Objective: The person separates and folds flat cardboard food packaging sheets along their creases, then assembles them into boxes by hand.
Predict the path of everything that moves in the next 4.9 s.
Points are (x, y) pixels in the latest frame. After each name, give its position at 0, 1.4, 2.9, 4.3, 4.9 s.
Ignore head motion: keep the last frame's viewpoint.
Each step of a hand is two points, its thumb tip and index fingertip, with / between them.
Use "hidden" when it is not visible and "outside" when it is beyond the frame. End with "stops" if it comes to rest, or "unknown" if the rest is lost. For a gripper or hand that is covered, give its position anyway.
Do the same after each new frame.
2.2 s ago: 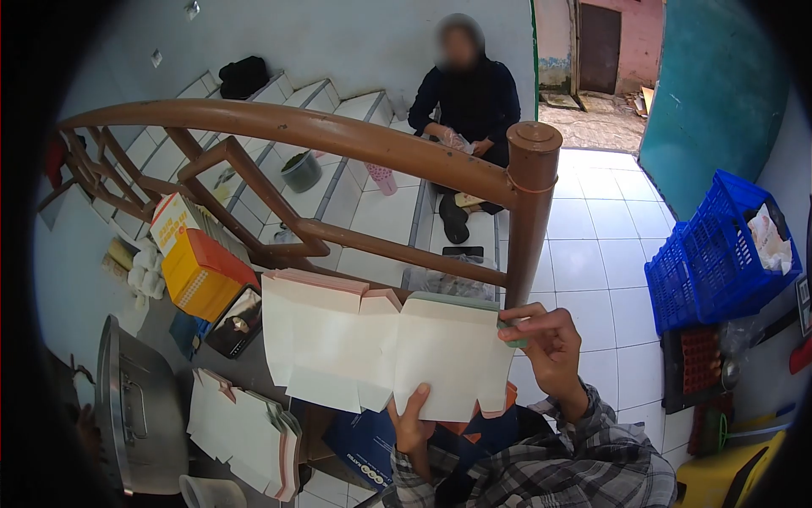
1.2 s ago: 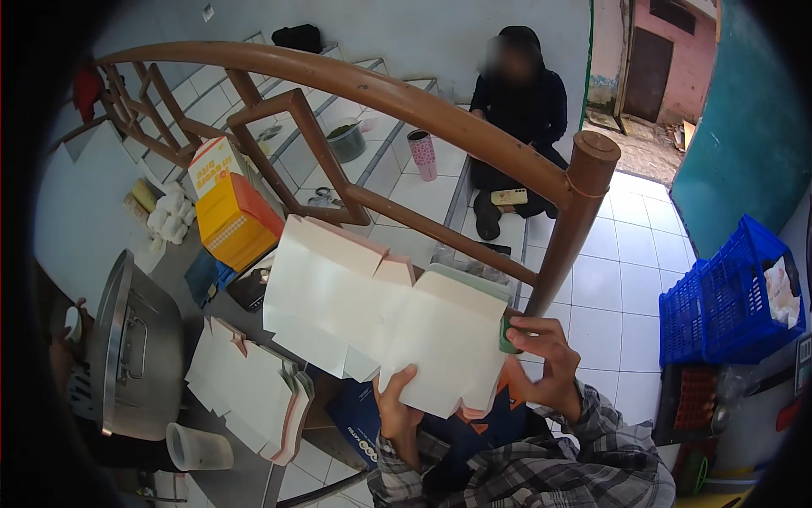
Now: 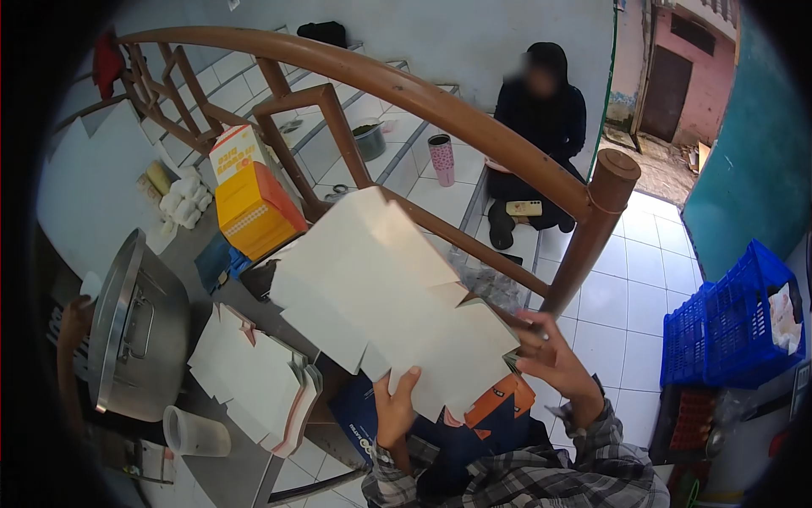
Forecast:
bundle of white box blanks with pink and green print: (393, 305) (423, 317) (416, 329) (425, 385) (439, 397)
left hand: (412, 368)/(412, 358) (408, 377)/(420, 380) (392, 372)/(385, 357) (403, 397)/(404, 393) (413, 405)/(415, 402)
right hand: (517, 361)/(520, 314) (491, 381)/(487, 333) (449, 415)/(453, 371) (459, 385)/(453, 349) (473, 416)/(468, 379)

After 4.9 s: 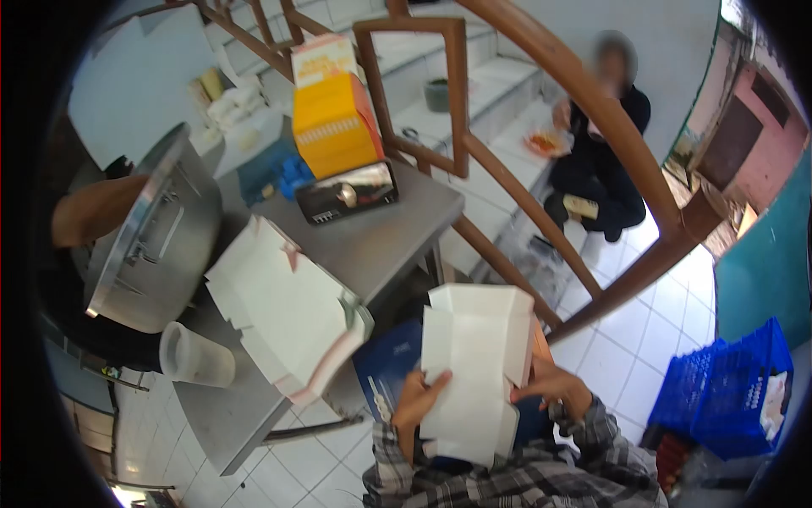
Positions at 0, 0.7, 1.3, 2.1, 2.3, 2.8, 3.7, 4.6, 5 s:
bundle of white box blanks with pink and green print: (476, 371) (477, 377) (475, 369) (478, 384) (463, 391) (467, 393) (460, 395) (468, 405) (483, 404)
left hand: (446, 373)/(446, 370) (449, 384)/(447, 382) (455, 381)/(446, 374) (430, 395)/(422, 382) (421, 371)/(419, 356) (429, 364)/(428, 347) (419, 368)/(426, 363) (439, 409)/(441, 390) (462, 389)/(463, 378)
right hand: (509, 399)/(507, 360) (500, 405)/(496, 372) (489, 403)/(481, 386) (505, 399)/(496, 374) (495, 409)/(487, 387) (495, 375)/(479, 338) (519, 340)/(507, 296) (498, 365)/(478, 308) (510, 347)/(468, 304)

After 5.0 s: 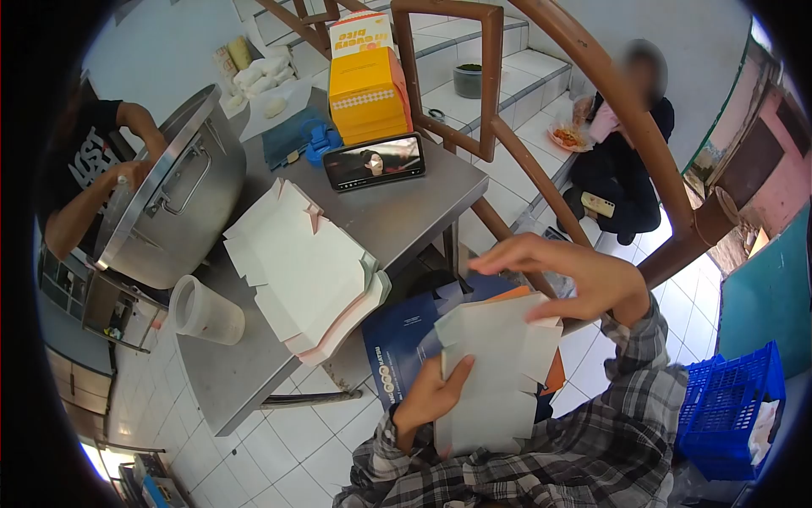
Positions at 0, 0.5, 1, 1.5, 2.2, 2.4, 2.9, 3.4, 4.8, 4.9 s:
bundle of white box blanks with pink and green print: (492, 375) (502, 379) (499, 362) (316, 253) (290, 256) (293, 262) (273, 222) (276, 229) (294, 275) (294, 275)
thick stack of white box blanks with pink and green print: (304, 269) (304, 269) (304, 269) (304, 269) (304, 269) (304, 269) (288, 230) (302, 238) (315, 301) (315, 301)
stack of large blue-orange box blanks with white backs: (406, 340) (406, 340) (406, 340) (406, 340) (406, 340) (406, 340) (406, 340) (406, 340) (510, 390) (509, 419)
left hand: (472, 360)/(473, 351) (476, 356)/(480, 351) (468, 344)/(471, 335) (224, 210)/(233, 202) (229, 221)/(205, 217) (321, 269)/(278, 224) (279, 265)/(270, 221) (298, 304)/(296, 263) (451, 412)/(418, 397) (450, 430)/(408, 404)
right hand: (526, 316)/(491, 268) (496, 318)/(447, 315) (504, 292)/(464, 255) (563, 302)/(497, 292) (530, 331)/(501, 316) (511, 339)/(489, 322) (501, 349)/(484, 331) (535, 332)/(527, 312) (606, 370)/(621, 338) (608, 377)/(626, 346)

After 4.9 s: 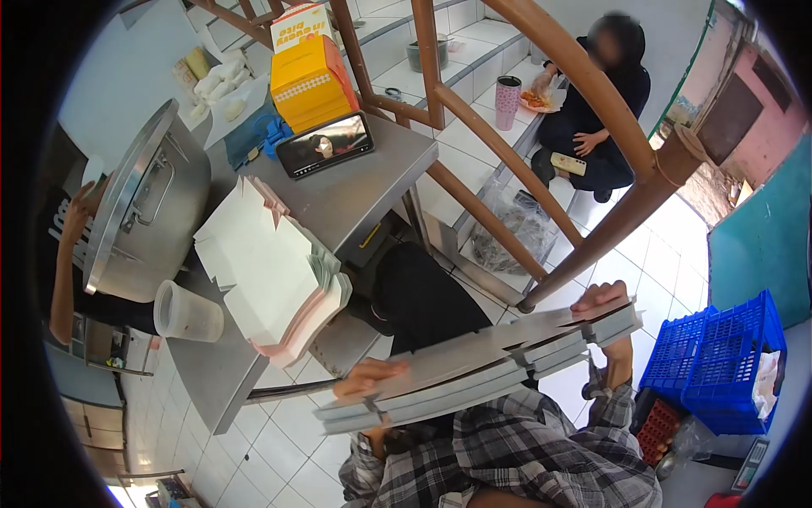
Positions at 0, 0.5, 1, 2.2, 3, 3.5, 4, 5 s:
stack of large blue-orange box blanks with white backs: (482, 384) (461, 356) (456, 354) hidden hidden hidden hidden (415, 290)
bundle of large blue-orange box blanks with white backs: (480, 358) (460, 346) (456, 340) (449, 327) (446, 324) (451, 323) (453, 322) (477, 361)
left hand: (418, 398)/(371, 374) (401, 378)/(368, 370) (397, 369)/(396, 368) (391, 356)/(367, 344) (390, 353)/(366, 340) (387, 359)/(366, 344) (386, 361)/(363, 345) (404, 391)/(379, 364)
right hand: (581, 333)/(597, 298) (553, 331)/(563, 303) (532, 321)/(532, 313) (524, 320)/(540, 293) (519, 319)/(538, 291) (517, 319)/(540, 290) (521, 316)/(541, 291) (571, 360)/(564, 333)

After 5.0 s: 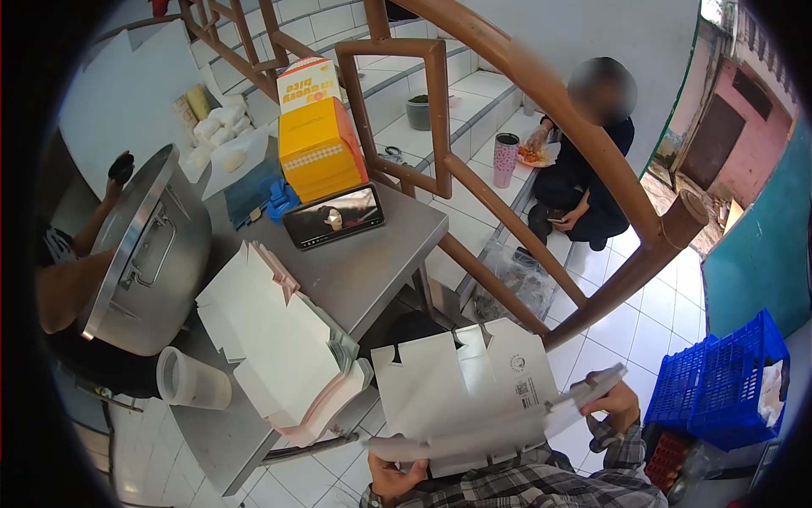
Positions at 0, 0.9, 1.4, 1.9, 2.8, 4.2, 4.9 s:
bundle of large blue-orange box blanks with white backs: (495, 429) (502, 390) (534, 383) (545, 381) (542, 370) (513, 371) (517, 385)
left hand: (426, 462)/(399, 437) (435, 414)/(423, 382) (464, 368)/(460, 359) (475, 367)/(457, 340) (513, 405)/(499, 371) (461, 390)/(442, 358) (439, 391)/(440, 379)
right hand: (583, 418)/(575, 394) (600, 388)/(593, 354) (610, 418)/(599, 386) (592, 416)/(584, 386) (566, 377)/(571, 345) (544, 423)/(533, 376) (621, 375)/(591, 354)

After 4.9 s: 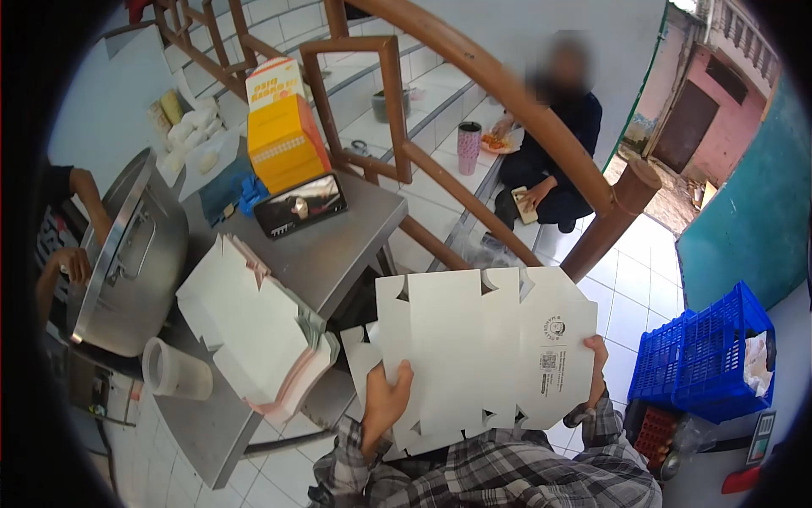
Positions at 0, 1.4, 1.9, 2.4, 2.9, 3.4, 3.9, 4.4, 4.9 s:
bundle of large blue-orange box blanks with white backs: (482, 356) (451, 389) (453, 385) (447, 393) (447, 394) (461, 390) (466, 393) (453, 392) (456, 391)
left hand: (406, 364)/(406, 354) (392, 415)/(372, 387) (421, 358)/(418, 332) (422, 363)/(422, 338) (414, 359)/(413, 330) (430, 357)/(431, 344) (455, 374)/(434, 336) (381, 349)/(385, 296) (396, 361)/(396, 348)
right hand: (588, 343)/(556, 324) (463, 344)/(446, 328) (457, 339)/(447, 328) (451, 353)/(441, 337) (448, 343)/(444, 339) (473, 344)/(455, 327) (466, 385)/(442, 339) (469, 351)/(448, 342) (459, 342)/(448, 334)

